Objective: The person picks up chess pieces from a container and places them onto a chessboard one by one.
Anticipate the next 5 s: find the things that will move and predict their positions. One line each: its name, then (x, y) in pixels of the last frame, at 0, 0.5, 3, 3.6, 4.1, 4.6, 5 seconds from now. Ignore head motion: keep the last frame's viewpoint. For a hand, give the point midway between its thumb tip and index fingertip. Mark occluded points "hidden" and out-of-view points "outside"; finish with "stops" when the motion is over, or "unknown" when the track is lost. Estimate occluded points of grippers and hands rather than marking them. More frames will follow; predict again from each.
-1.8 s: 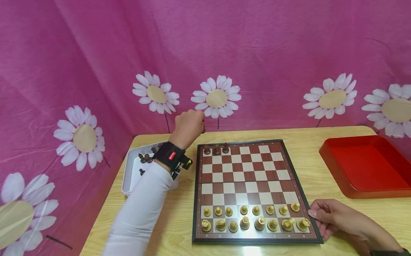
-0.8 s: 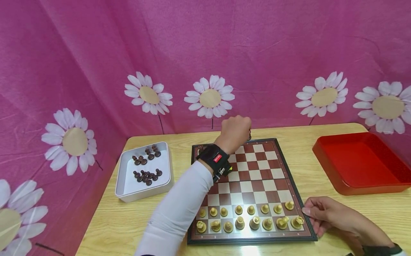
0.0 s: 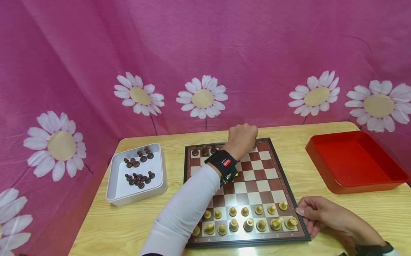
dark chess rook: (135, 163) (135, 163) (135, 163) (135, 163) (134, 163) (134, 161) (132, 155)
left hand: (251, 137) (251, 140) (139, 143) (138, 152) (140, 155) (138, 152) (137, 147)

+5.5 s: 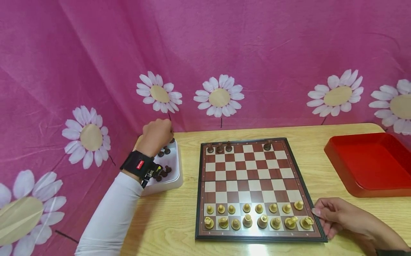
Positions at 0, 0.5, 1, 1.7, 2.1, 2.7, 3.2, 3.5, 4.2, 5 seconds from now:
dark chess rook: (171, 139) (209, 134) (239, 132) (267, 130) (275, 131) (283, 137) (281, 145) hidden hidden (278, 145)
left hand: (175, 134) (211, 131) (239, 130) (265, 124) (275, 126) (283, 127) (282, 134) (282, 135) (282, 136) (268, 133)

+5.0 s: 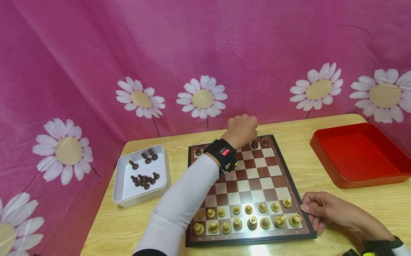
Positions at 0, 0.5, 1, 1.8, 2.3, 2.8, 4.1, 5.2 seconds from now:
dark chess bishop: (134, 165) (134, 165) (134, 165) (134, 165) (134, 165) (134, 165) (161, 138) (234, 132)
left hand: (253, 132) (226, 131) (195, 133) (145, 144) (137, 153) (137, 157) (164, 134) (234, 129)

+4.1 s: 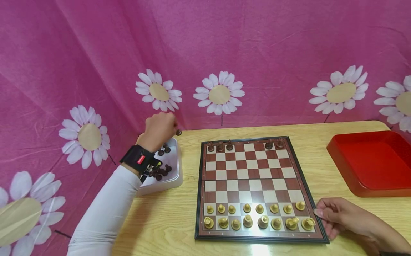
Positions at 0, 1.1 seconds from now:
dark chess bishop: (178, 132) (252, 131)
left hand: (180, 129) (251, 128)

